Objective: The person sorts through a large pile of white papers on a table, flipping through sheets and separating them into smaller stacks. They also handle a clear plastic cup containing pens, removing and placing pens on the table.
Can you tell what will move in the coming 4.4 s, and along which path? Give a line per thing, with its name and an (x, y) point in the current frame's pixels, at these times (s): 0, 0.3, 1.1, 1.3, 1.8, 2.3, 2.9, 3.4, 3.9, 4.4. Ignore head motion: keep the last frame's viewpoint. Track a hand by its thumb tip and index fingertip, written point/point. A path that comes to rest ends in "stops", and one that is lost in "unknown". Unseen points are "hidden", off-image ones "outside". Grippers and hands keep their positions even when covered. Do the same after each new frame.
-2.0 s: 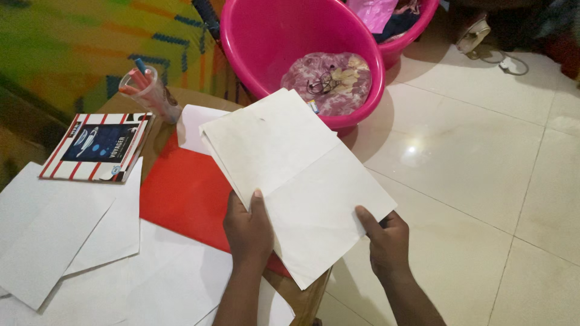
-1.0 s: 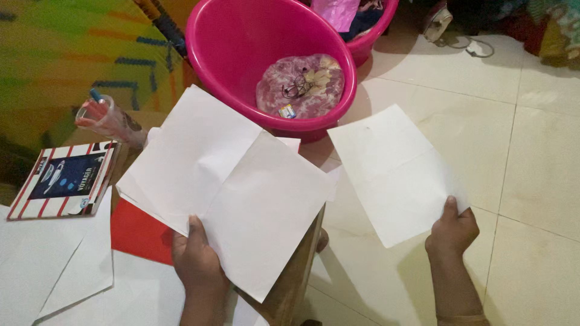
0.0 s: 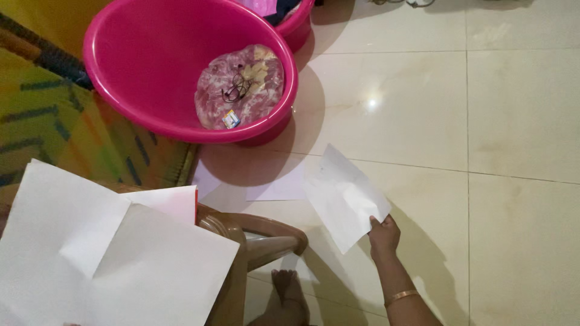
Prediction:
white paper sheet: (345, 197) (346, 222) (277, 197) hidden hidden hidden hidden hidden hidden hidden
white paper sheet with center fold: (104, 254) (99, 257) (141, 250) (145, 249) (146, 245) (173, 246) (219, 226) (351, 188) (350, 217) (328, 219)
creased white paper sheet: hidden hidden hidden hidden hidden hidden (128, 304) (163, 267) stops
left hand: (79, 297)/(87, 285) (72, 304)/(79, 293) (91, 306)/(99, 288) (94, 302)/(104, 285) (92, 304)/(103, 284) (119, 304)/(120, 283) (135, 297)/(128, 278) (125, 302)/(136, 281) (125, 298)/(130, 275) (125, 295)/(128, 274)
right hand: (371, 217)/(373, 210) (373, 235)/(375, 227) (359, 247)/(368, 238) (347, 252)/(354, 243) (305, 227)/(295, 219) (267, 253)/(274, 234) (294, 246)/(294, 235) (388, 221)/(397, 211) (369, 238)/(376, 228) (382, 260)/(397, 249)

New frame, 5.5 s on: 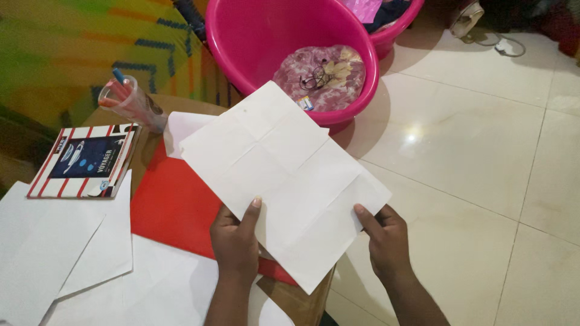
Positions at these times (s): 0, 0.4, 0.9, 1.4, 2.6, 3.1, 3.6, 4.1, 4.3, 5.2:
creased white paper sheet: (285, 181) (367, 177) (402, 228) (402, 238) (376, 240) (399, 215) (368, 219) hidden hidden hidden
left hand: (255, 200)/(256, 203) (248, 201)/(251, 196) (247, 199)/(252, 196) (247, 199)/(252, 196) (249, 197)/(254, 195) (249, 198)/(254, 196) (251, 197)/(254, 195) (250, 195)/(255, 194) (251, 195)/(255, 193) (285, 200)/(284, 199)
right hand: (360, 208)/(356, 203) (424, 200)/(422, 190) (418, 249)/(426, 241) (407, 239)/(413, 230) (392, 240)/(391, 227) (426, 236)/(431, 233) (405, 246)/(415, 244) (409, 279)/(421, 279) (401, 270)/(412, 268) unknown

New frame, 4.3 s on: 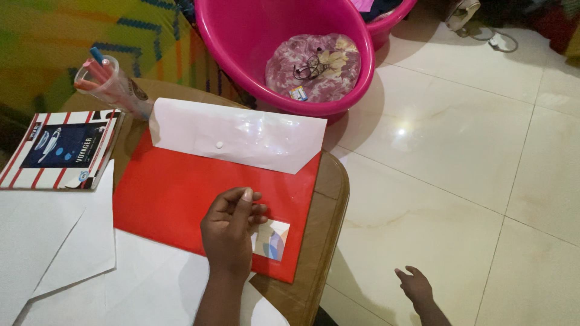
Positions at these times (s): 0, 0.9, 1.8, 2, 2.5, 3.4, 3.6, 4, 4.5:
clear plastic cup with pens: (113, 87) (113, 87) (113, 87) (113, 87) (113, 87) (136, 86) (86, 106) outside outside
blue pen: (100, 60) (100, 60) hidden hidden hidden hidden (77, 76) outside outside
left hand: (246, 193)/(251, 191) (283, 200)/(281, 198) (176, 239)/(182, 232) (95, 286)/(107, 278) outside outside outside outside outside

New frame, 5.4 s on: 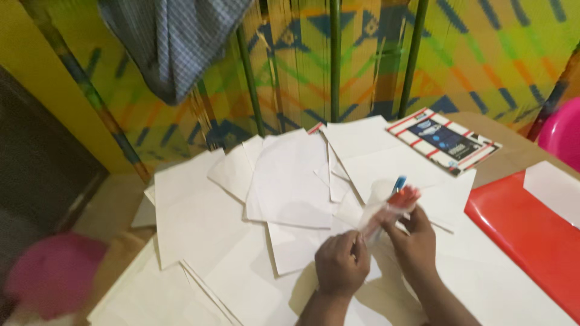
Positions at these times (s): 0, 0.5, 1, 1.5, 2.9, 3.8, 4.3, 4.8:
clear plastic cup with pens: (384, 212) (384, 211) (390, 209) (386, 211) (396, 206) (231, 214) (200, 245) (185, 264)
blue pen: (396, 189) (399, 193) (405, 192) (399, 190) (415, 185) (218, 203) (199, 239) (180, 262)
left hand: (360, 236)/(358, 238) (361, 236)/(360, 237) (357, 233)/(356, 232) (342, 229)/(340, 230) (340, 233)/(339, 237) (334, 230)/(333, 237) (334, 230)/(334, 236) (330, 229)/(332, 234)
right hand: (383, 216)/(396, 199) (382, 221)/(399, 202) (387, 220)/(403, 204) (383, 220)/(401, 201) (393, 208)/(416, 188) (234, 229)/(246, 188) (225, 256)/(214, 223) (213, 269)/(198, 240)

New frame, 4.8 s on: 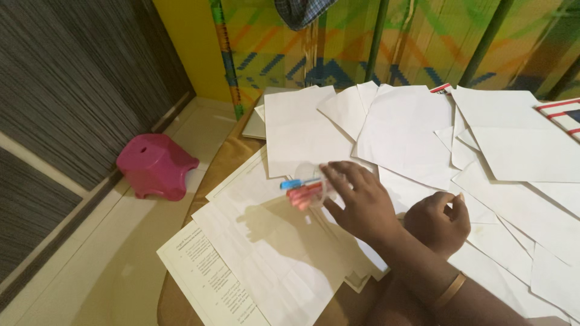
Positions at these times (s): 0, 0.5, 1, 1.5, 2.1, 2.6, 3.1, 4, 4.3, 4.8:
clear plastic cup with pens: (319, 184) (331, 175) (333, 173) (326, 176) (396, 93) (382, 116) (335, 159) (330, 155) (335, 151) (334, 158)
blue pen: (301, 183) (307, 190) (308, 190) (303, 193) (377, 97) (364, 123) (321, 164) (313, 171) (308, 167) (289, 195)
left hand: (460, 197)/(456, 203) (460, 196)/(457, 203) (461, 195)/(457, 204) (456, 191)/(454, 198) (444, 168)/(442, 173) (332, 229)/(332, 193) (254, 250)/(246, 176) (258, 254)/(248, 176) stops
right hand: (328, 199)/(324, 166) (344, 189)/(325, 165) (346, 190)/(324, 167) (342, 190)/(319, 165) (396, 124)/(423, 65) (379, 141)/(403, 92) (346, 176)/(344, 136) (347, 171)/(326, 149) (349, 168)/(327, 145) (342, 175)/(337, 141)

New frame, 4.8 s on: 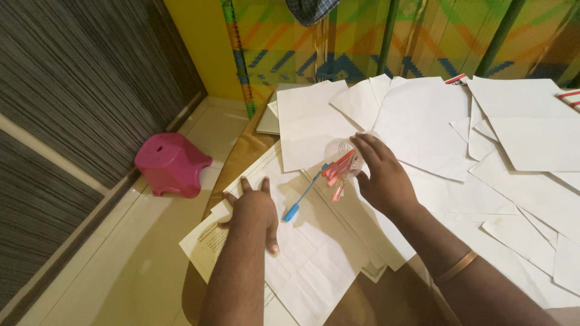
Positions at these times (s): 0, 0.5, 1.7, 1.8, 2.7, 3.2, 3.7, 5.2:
clear plastic cup with pens: (350, 156) (364, 152) (517, 149) (514, 152) (493, 162) (487, 162) (486, 164) (471, 169)
blue pen: (305, 193) (308, 204) stops
red pen: (342, 184) hidden (496, 160) (483, 164) (462, 170) (444, 175) (433, 183) (420, 196)
left hand: (276, 251)/(263, 174) (278, 251)/(263, 173) (472, 226)/(469, 213) (481, 220)/(474, 209) (473, 220)/(454, 213) (472, 220)/(457, 214) (478, 222)/(456, 212) (478, 220)/(457, 210)
right hand: (358, 172)/(353, 138) (373, 170)/(377, 132) (501, 169)/(546, 135) (494, 175)/(524, 140) (481, 178)/(495, 146) (470, 180)/(480, 149) (475, 181)/(492, 147) (469, 189)/(482, 152)

